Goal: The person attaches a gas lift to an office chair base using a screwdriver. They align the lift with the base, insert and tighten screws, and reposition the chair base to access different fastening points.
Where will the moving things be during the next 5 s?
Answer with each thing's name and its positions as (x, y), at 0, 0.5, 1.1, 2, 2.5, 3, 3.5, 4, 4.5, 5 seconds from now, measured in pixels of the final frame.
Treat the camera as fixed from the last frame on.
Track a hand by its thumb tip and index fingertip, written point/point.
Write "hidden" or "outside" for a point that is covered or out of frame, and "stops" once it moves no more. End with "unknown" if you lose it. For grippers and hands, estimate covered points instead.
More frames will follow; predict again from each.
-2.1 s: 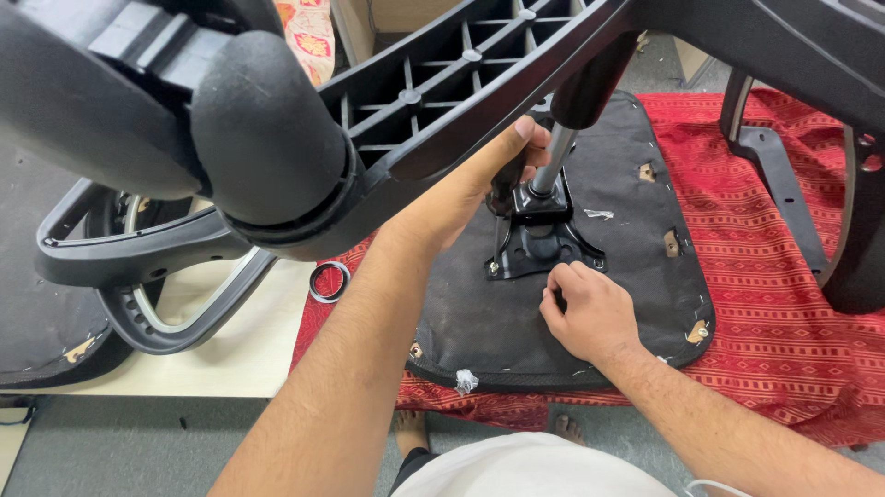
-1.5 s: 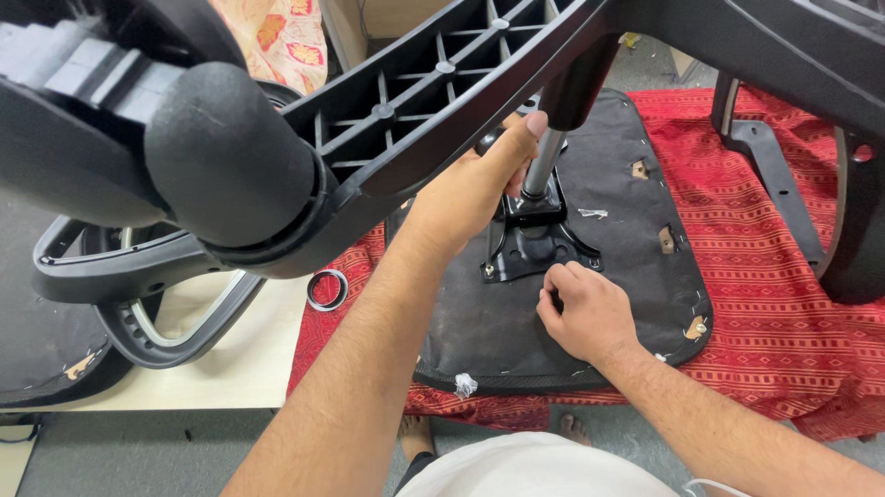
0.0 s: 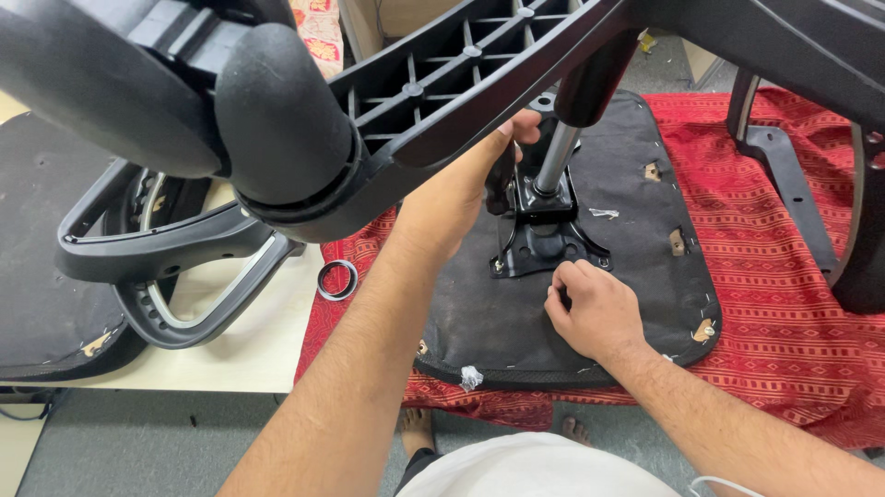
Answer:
black-handled screwdriver: (499, 193) (499, 205) (509, 194) (512, 197) (507, 170) (495, 207) (517, 199) (514, 182) (534, 195) (480, 156)
left hand: (507, 123)/(536, 124) (518, 132)/(521, 178) (526, 122)/(546, 146) (524, 116)/(551, 152) (549, 156)/(519, 178) (522, 122)/(514, 183) (551, 135)/(561, 150) (544, 108)/(537, 139) (567, 133)/(563, 134) (537, 131)/(518, 143)

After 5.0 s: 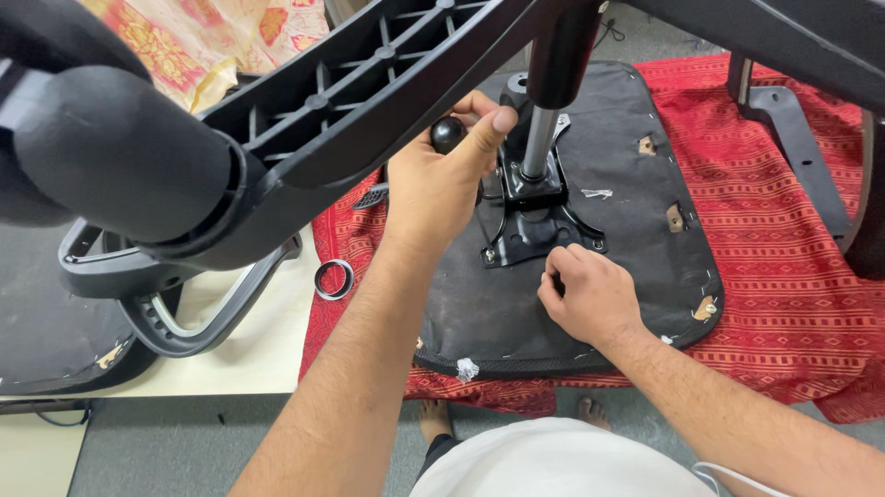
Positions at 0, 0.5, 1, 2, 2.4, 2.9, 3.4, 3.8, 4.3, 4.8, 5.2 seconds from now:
black-handled screwdriver: (454, 144) (485, 192) (463, 201) (501, 185) (481, 160) (494, 142) (469, 150) (465, 142) (462, 180) (429, 187) (441, 254)
small metal screw: (489, 254) (489, 257) (487, 260) (510, 258) (519, 257) (496, 254) (487, 255) (491, 252) stops
left hand: (510, 113)/(493, 127) (504, 134)/(497, 124) (474, 106)/(464, 137) (515, 119)/(506, 113) (539, 130)/(492, 148) (526, 134)/(512, 127) (530, 126)/(500, 147) (495, 143)/(480, 115) (491, 168)/(480, 146) (456, 171)/(456, 168) (445, 191)/(443, 196)
right hand: (546, 276)/(558, 276) (547, 277)/(559, 275) (545, 276)/(557, 276) (549, 275)/(562, 273) (551, 276)/(563, 274) (542, 278)/(555, 276) (484, 274)/(490, 244) (488, 258)/(486, 251) (492, 255)/(487, 250) (490, 262)/(488, 249) (494, 255)/(485, 244)

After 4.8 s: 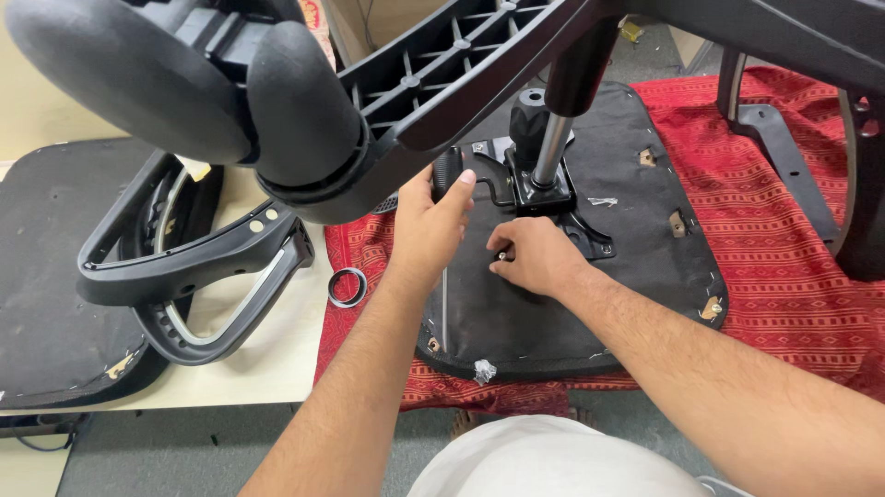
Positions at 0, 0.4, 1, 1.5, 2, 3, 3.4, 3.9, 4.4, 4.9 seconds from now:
black-handled screwdriver: (445, 191) (453, 256) (470, 288) (472, 286) (471, 285) (473, 285) (484, 302) (512, 330) (579, 346) (651, 345)
small metal screw: (502, 255) (503, 256) (504, 254) (501, 250) (503, 254) (509, 262) (540, 270) (636, 273) (709, 302) (794, 301)
left hand: (471, 175)/(470, 173) (458, 196)/(455, 201) (479, 242)/(472, 233) (482, 240)/(481, 242) (481, 240)/(480, 243) (482, 241)/(481, 242) (522, 270)/(512, 271) (622, 293)/(604, 279) (710, 308)/(701, 303) (816, 323)/(802, 307)
right hand: (499, 264)/(496, 252) (503, 257)/(493, 247) (505, 257)/(500, 250) (506, 252)/(499, 246) (502, 249)/(503, 247) (509, 267)/(503, 257) (550, 276)/(536, 267) (638, 278)/(628, 272) (713, 307)/(706, 295) (801, 309)/(790, 297)

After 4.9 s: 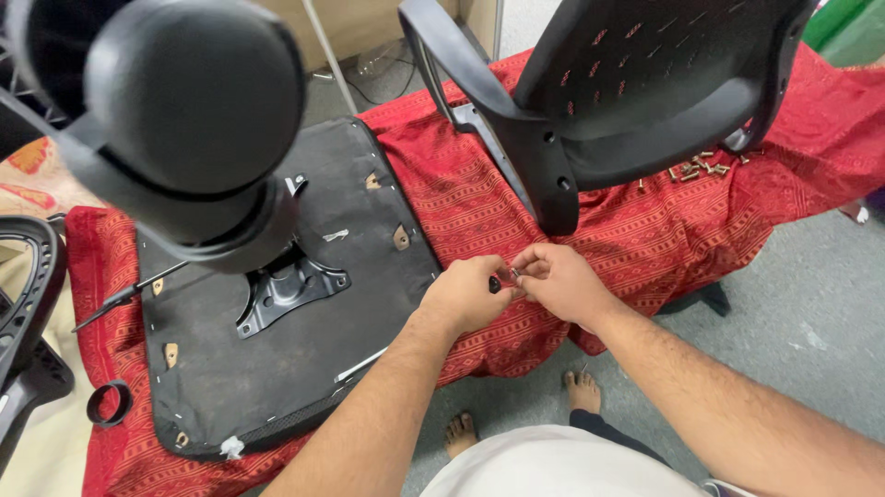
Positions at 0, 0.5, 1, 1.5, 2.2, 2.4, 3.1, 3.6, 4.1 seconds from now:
black-handled screwdriver: (379, 356) (511, 313) (555, 303) (528, 261) (421, 258) (406, 262) (439, 219) (440, 231) (500, 204)
small metal screw: (514, 273) (634, 206) hidden hidden hidden hidden hidden hidden hidden
left hand: (511, 294)/(508, 280) (614, 265)/(601, 261) (639, 252)/(624, 250) (612, 266)/(594, 247) (356, 349)/(349, 332) (320, 347)/(313, 330) (261, 298)/(231, 288) (262, 281)/(260, 269) (270, 298)/(257, 279)
right hand: (518, 280)/(513, 270) (635, 214)/(633, 208) (663, 199)/(664, 192) (564, 259)/(548, 282) (427, 269)/(431, 279) (413, 265)/(422, 278) (426, 246)/(438, 241) (438, 248)/(444, 251) (503, 226)/(525, 210)

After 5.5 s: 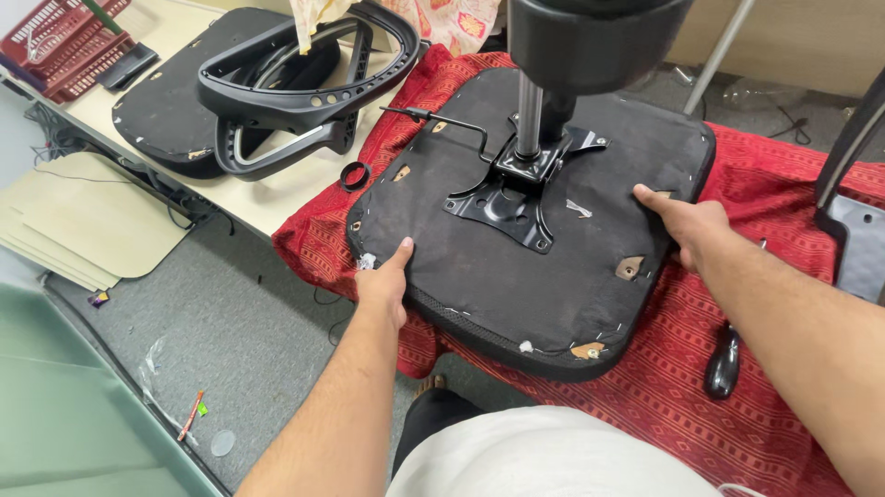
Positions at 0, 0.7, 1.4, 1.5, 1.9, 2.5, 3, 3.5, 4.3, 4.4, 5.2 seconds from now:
left hand: (411, 241)/(376, 264) (396, 245)/(388, 249) (387, 196)/(387, 182) (389, 185)/(391, 174) (405, 135)/(413, 135) (414, 126)/(407, 122) (391, 176)/(383, 184) (384, 185)/(382, 209) (393, 168)/(397, 172) (400, 159)/(403, 164) (405, 176)/(392, 149)
right hand: (638, 192)/(669, 208) (647, 191)/(645, 208) (652, 270)/(675, 262) (645, 279)/(670, 274) (591, 288)/(618, 294) (579, 292)/(584, 317) (722, 281)/(733, 299) (674, 238)/(683, 260) (638, 270)/(667, 301) (628, 278)/(652, 310) (627, 287)/(652, 305)

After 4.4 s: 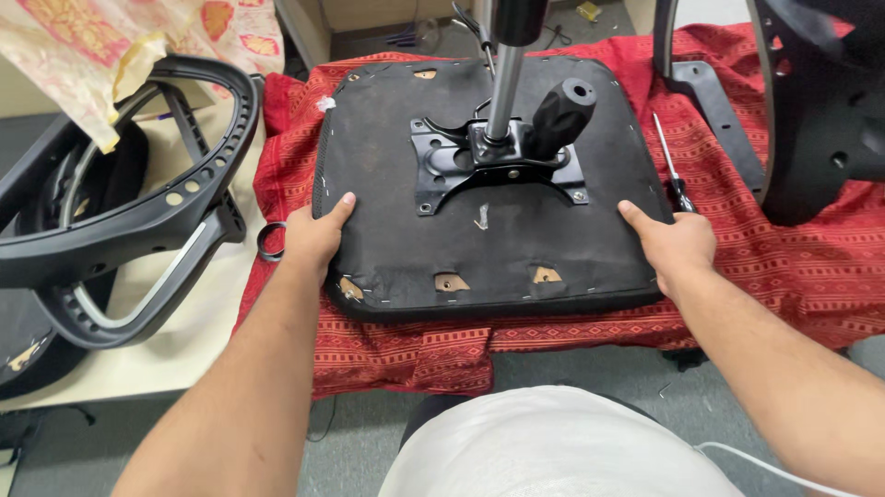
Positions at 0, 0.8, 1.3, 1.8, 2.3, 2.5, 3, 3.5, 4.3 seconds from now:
black-handled screwdriver: (678, 186) (678, 186) (685, 191) (691, 196) (688, 199) (710, 192) (701, 160) (711, 127) (677, 104)
left hand: (351, 198)/(346, 202) (363, 213)/(324, 191) (398, 251)/(339, 229) (395, 259)/(316, 250) (392, 253)/(315, 236) (388, 247)/(309, 226) (546, 227)/(533, 195) (560, 214)/(554, 193) (567, 199)/(562, 197)
right hand: (622, 209)/(643, 225) (624, 217)/(640, 222) (651, 219)/(669, 191) (677, 239)/(696, 204) (690, 214)/(698, 196) (712, 211)/(714, 189) (697, 161)/(710, 126) (681, 129)/(674, 95) (624, 133)/(623, 100)

